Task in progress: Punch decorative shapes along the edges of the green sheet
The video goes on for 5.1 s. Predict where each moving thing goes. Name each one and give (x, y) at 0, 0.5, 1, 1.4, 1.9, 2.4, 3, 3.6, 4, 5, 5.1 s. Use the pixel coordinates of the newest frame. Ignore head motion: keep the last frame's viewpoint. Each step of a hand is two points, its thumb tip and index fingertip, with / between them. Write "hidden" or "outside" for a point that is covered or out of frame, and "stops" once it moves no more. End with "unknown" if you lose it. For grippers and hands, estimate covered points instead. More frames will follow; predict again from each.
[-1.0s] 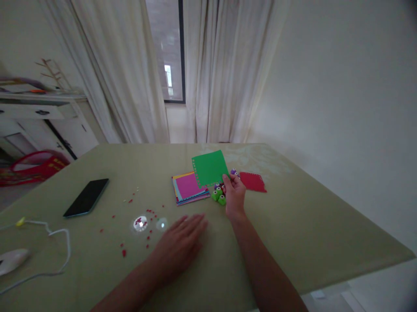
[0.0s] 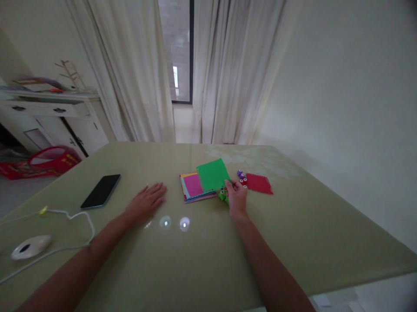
green paper sheet: (213, 175) (209, 175) (210, 176) (213, 175) (213, 174) (212, 172) (211, 173) (204, 173) (188, 185) (193, 203) (196, 207)
red paper scraps: (142, 210) (147, 198) (152, 193) (153, 192) (154, 191) (155, 194) (167, 188) (171, 190) (167, 191) (157, 195) (157, 195)
left hand: (161, 199)/(166, 190) (152, 218)/(143, 229) (147, 197)/(144, 195) (166, 194)/(162, 181) (158, 200)/(148, 186) (139, 197)/(130, 190) (167, 188)/(164, 179) (173, 197)/(173, 183) (165, 188)/(173, 192) (185, 203)/(187, 206) (185, 205)/(182, 212)
right hand: (226, 179)/(227, 183) (222, 179)/(223, 182) (223, 179)/(224, 182) (225, 178)/(226, 181) (226, 176)/(228, 180) (226, 177)/(227, 180) (226, 178)/(226, 180) (218, 179)/(220, 179) (204, 188)/(206, 186) (251, 169)/(250, 168) (243, 169)/(243, 169)

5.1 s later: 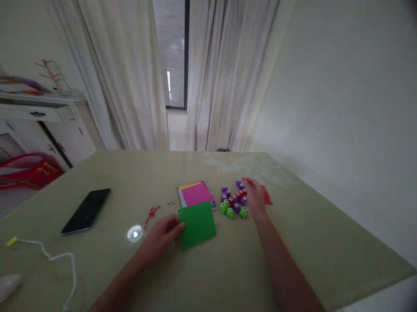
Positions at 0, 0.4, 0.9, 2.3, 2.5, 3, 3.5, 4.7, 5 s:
green paper sheet: (197, 224) (188, 222) (193, 228) (187, 226) stops
bunch of colorful craft punches: (233, 199) (233, 199) (233, 199) (243, 206) (243, 214) (230, 258) (153, 299) (154, 203) (150, 204)
left hand: (186, 224)/(182, 230) (178, 217)/(174, 224) (179, 222)/(179, 218) (251, 215)/(238, 193) (249, 224)/(239, 201) (229, 273)/(227, 237) (161, 298)/(160, 266) (164, 208)/(159, 194) (167, 209)/(169, 198)
right hand: (244, 181)/(243, 180) (232, 195)/(236, 198) (244, 184)/(242, 185) (235, 190)/(231, 194) (236, 198)/(232, 202) (228, 236)/(221, 238) (159, 264)/(151, 265) (207, 211)/(208, 206) (194, 219)/(201, 207)

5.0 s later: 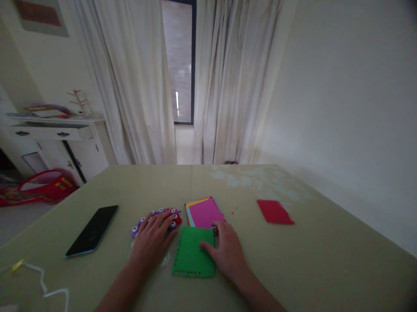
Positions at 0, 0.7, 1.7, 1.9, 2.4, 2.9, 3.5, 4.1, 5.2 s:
green paper sheet: (195, 251) (199, 252) (214, 220) (215, 220) (215, 220) (216, 219) (210, 222) (218, 223) (209, 231)
purple craft punch: (173, 225) (171, 231) (174, 235) (175, 239) (179, 243) (177, 231) (177, 235) (183, 239) (196, 273)
left hand: (174, 229)/(176, 217) (171, 232)/(174, 224) (173, 239)/(178, 227) (174, 240)/(181, 229) (176, 243)/(183, 235) (173, 240)/(184, 235) (185, 236)/(182, 229) (183, 235)/(186, 234) (201, 275)/(198, 276)
right hand: (203, 242)/(210, 227) (207, 249)/(209, 238) (218, 221)/(217, 216) (217, 224)/(218, 215) (216, 223)/(217, 216) (217, 221)/(218, 213) (212, 223)/(215, 216) (221, 224)/(223, 223) (215, 226)/(216, 226)

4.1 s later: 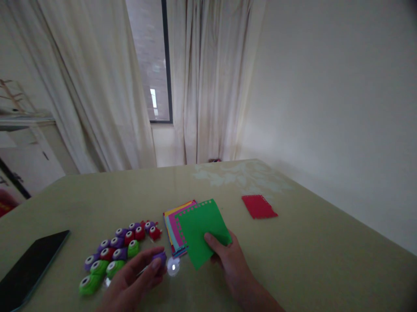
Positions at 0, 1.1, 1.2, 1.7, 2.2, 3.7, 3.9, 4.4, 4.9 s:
green paper sheet: (203, 231) (193, 244) (193, 245) (185, 258) (155, 234) (176, 263) (175, 270) (177, 274) (178, 273)
purple craft punch: (160, 260) (179, 300) (179, 310) outside (179, 309) (203, 259) stops
left hand: (159, 256)/(165, 250) (185, 300)/(182, 301) (190, 311)/(182, 308) (166, 263)/(164, 252) (144, 248)/(138, 258) (158, 261)/(158, 266) (164, 276)/(160, 242) (166, 271)/(169, 257) (167, 271)/(168, 263)
right hand: (206, 232)/(209, 229) (199, 236)/(201, 234) (199, 236)/(200, 234) (193, 245)/(193, 244) outside/(174, 307) (204, 263)/(197, 255) (204, 260)/(197, 252) (203, 262)/(199, 252) (204, 259)/(199, 252)

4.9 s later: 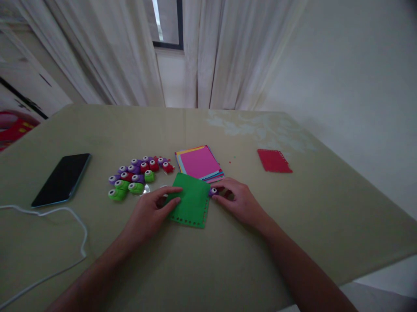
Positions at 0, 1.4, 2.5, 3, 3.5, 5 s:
right hand: (214, 195)/(209, 188) (217, 190)/(215, 183) stops

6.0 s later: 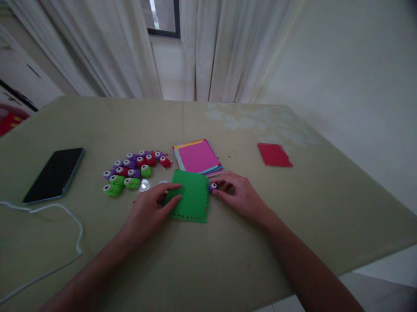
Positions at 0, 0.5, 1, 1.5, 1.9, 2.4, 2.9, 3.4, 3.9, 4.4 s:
right hand: (213, 190)/(208, 185) (213, 190)/(209, 185) (213, 188)/(208, 185) (213, 188)/(208, 185) (213, 188)/(208, 185) (213, 187)/(210, 181) (211, 183)/(216, 184) (208, 186)/(215, 185) (210, 188)/(222, 185) (211, 189)/(221, 185)

